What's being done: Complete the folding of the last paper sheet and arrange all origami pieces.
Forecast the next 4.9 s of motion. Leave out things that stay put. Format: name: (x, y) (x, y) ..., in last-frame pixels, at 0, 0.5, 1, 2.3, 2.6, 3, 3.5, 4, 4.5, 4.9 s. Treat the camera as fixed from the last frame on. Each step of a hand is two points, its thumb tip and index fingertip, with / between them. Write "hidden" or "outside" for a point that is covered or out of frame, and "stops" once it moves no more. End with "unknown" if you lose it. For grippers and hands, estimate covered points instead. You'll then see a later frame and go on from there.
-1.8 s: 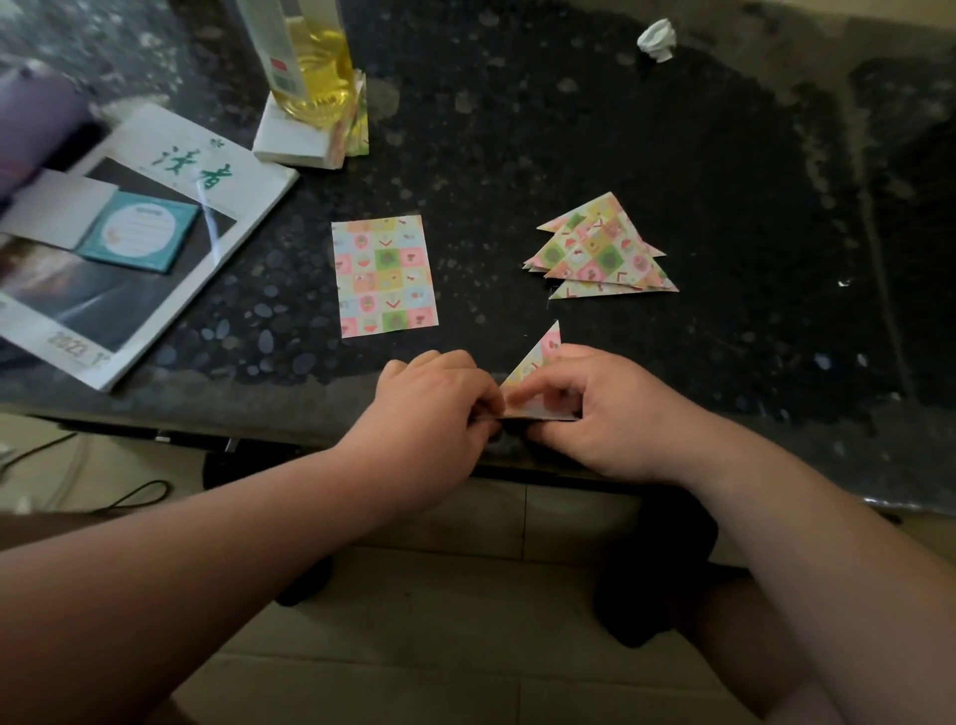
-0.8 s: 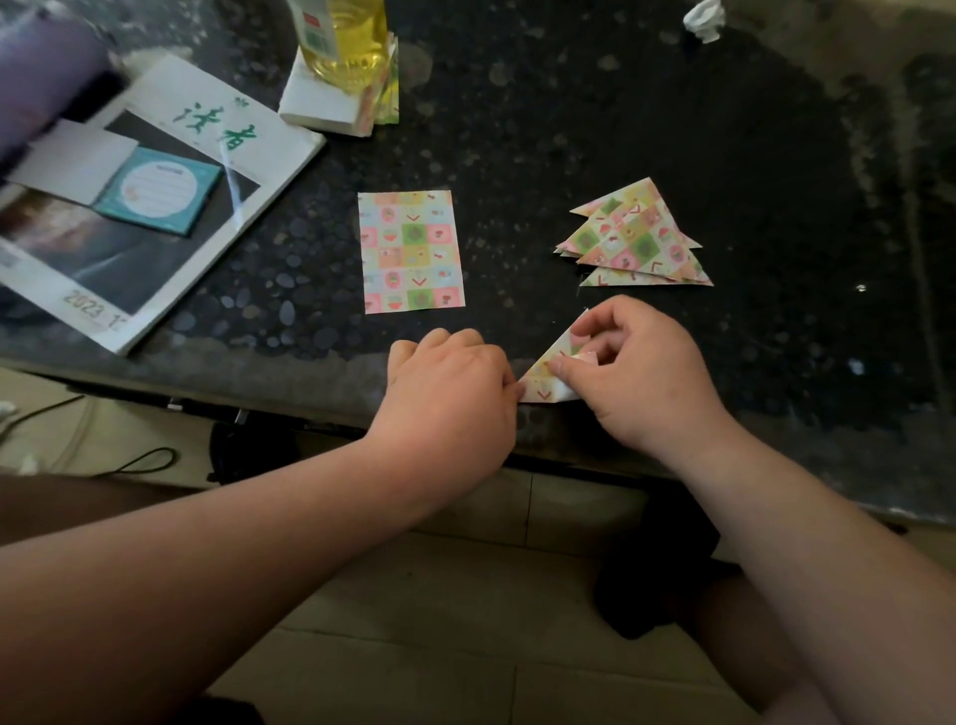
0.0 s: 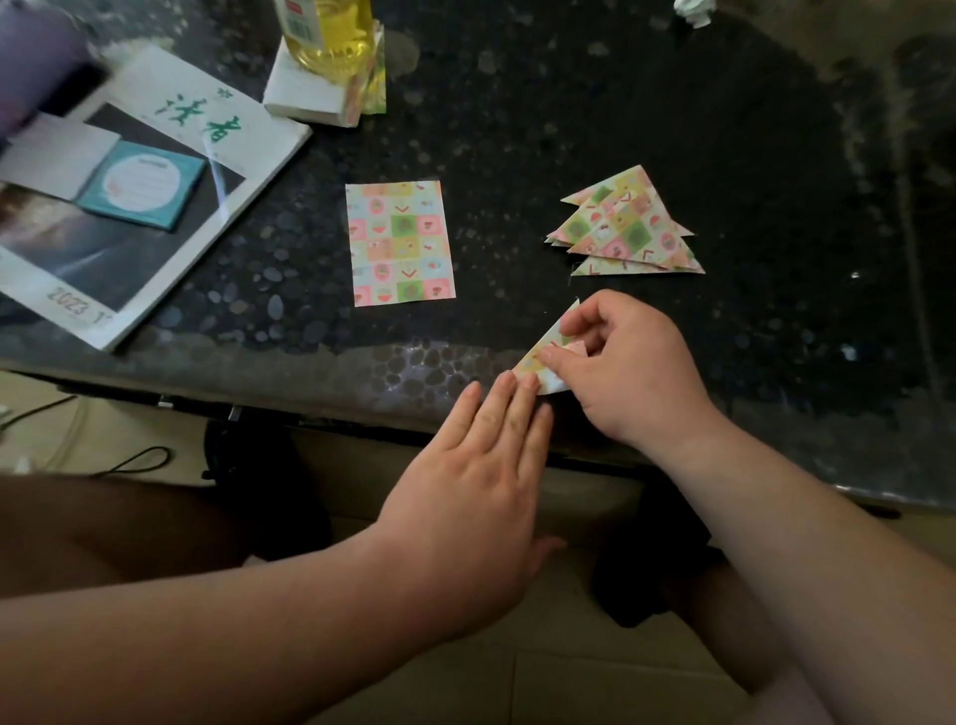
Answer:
folded pastel patterned origami paper: (550, 362) (547, 364) (554, 365) (577, 335) (571, 339) (557, 343) (537, 305) (529, 333) (524, 327) (522, 327)
left hand: (581, 523)/(556, 386) (599, 527)/(601, 400) (636, 541)/(652, 425) (555, 354)/(565, 316) (542, 354)/(552, 304) (531, 349)/(535, 298) (510, 289)/(503, 284) (480, 326)/(512, 322) (494, 346)/(490, 355) (491, 327)/(480, 339)
right hand: (542, 343)/(562, 332) (548, 341)/(563, 330) (572, 359)/(585, 347) (643, 378)/(623, 356) (608, 349)/(614, 332) (615, 377)/(584, 354) (585, 380)/(568, 348) (560, 392)/(564, 392) (538, 359)/(540, 337) (539, 322)/(552, 280)

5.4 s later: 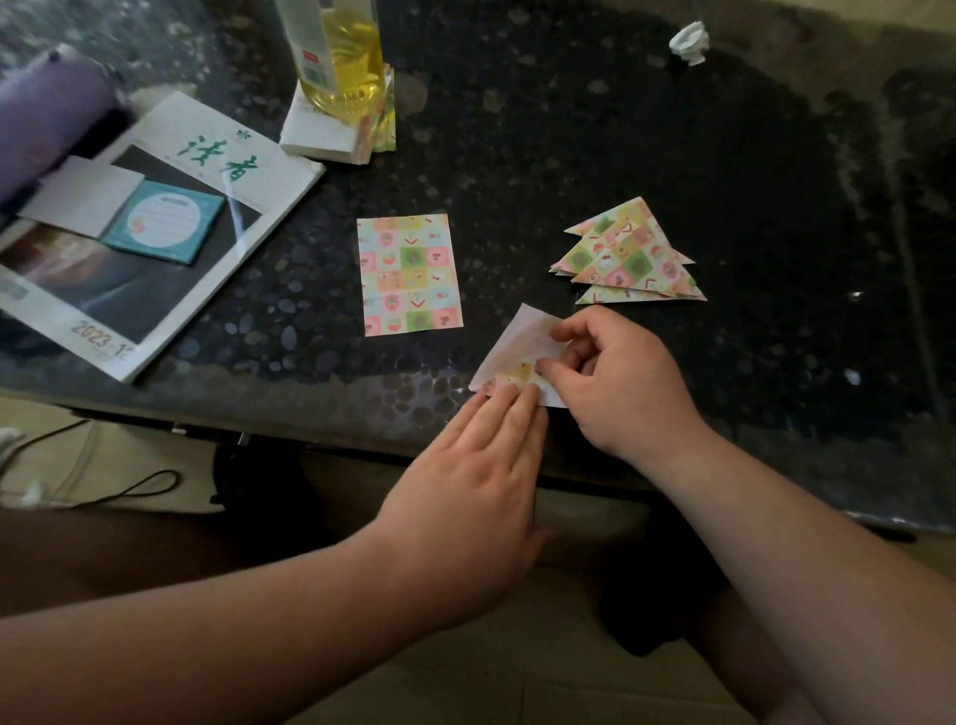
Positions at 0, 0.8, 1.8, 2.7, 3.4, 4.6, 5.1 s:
folded pastel patterned origami paper: (521, 359) (536, 362) (531, 366) (563, 310) (584, 332) (536, 300) (548, 298)
left hand: (541, 525)/(515, 409) (589, 513)/(576, 376) (536, 520)/(499, 398) (522, 349)/(513, 349) (545, 364)/(533, 356) (566, 341)/(540, 358) (527, 287)/(490, 299)
right hand: (541, 355)/(549, 331) (596, 382)/(596, 381) (547, 373)/(588, 384) (579, 356)/(580, 357) (560, 347)/(554, 350) (543, 368)/(558, 394) (560, 364)/(582, 410)

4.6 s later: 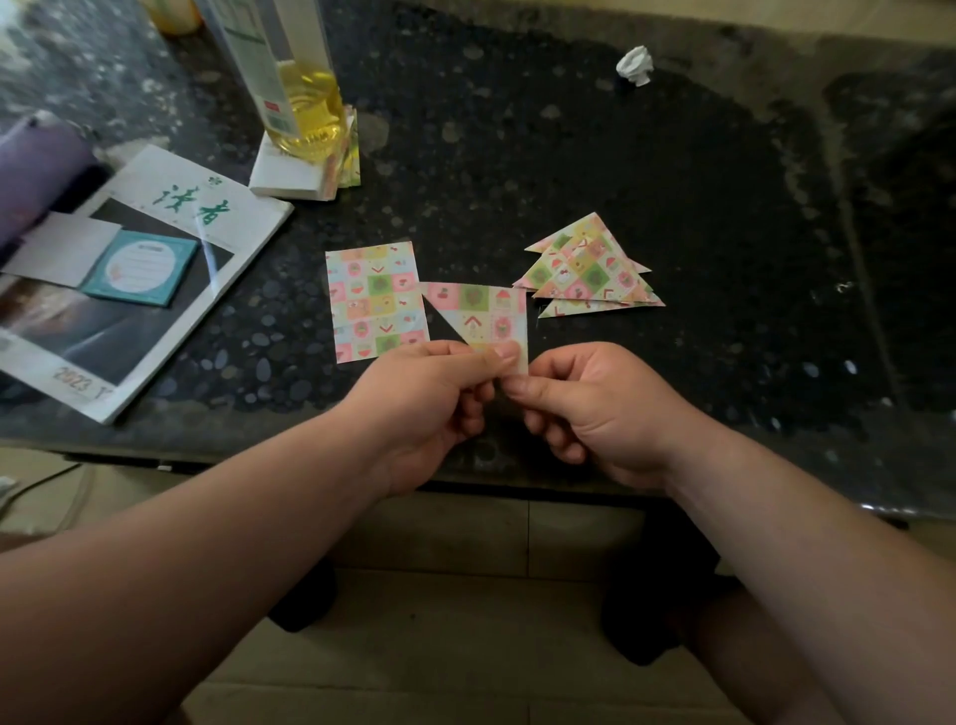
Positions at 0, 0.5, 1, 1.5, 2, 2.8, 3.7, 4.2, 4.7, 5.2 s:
folded pastel patterned origami paper: (488, 318) (497, 315) (500, 308) (536, 296) (526, 301) (530, 287) (491, 296) (558, 262) (577, 267) (589, 268)
left hand: (521, 355)/(494, 372) (481, 306)/(443, 321) (433, 273)/(439, 323) (436, 257)/(451, 307) (450, 268)/(503, 301) (489, 269)/(486, 301) (563, 327)/(556, 333) (505, 221)/(525, 268) (534, 271)/(535, 268) (553, 270)/(549, 270)
right hand: (501, 382)/(516, 406) (511, 377)/(534, 419) (537, 364)/(563, 407) (574, 352)/(593, 394) (571, 359)/(588, 400) (594, 302)/(581, 368) (542, 305)/(546, 307) (596, 298)/(608, 298) (615, 273)/(614, 268) (639, 286)/(633, 274)

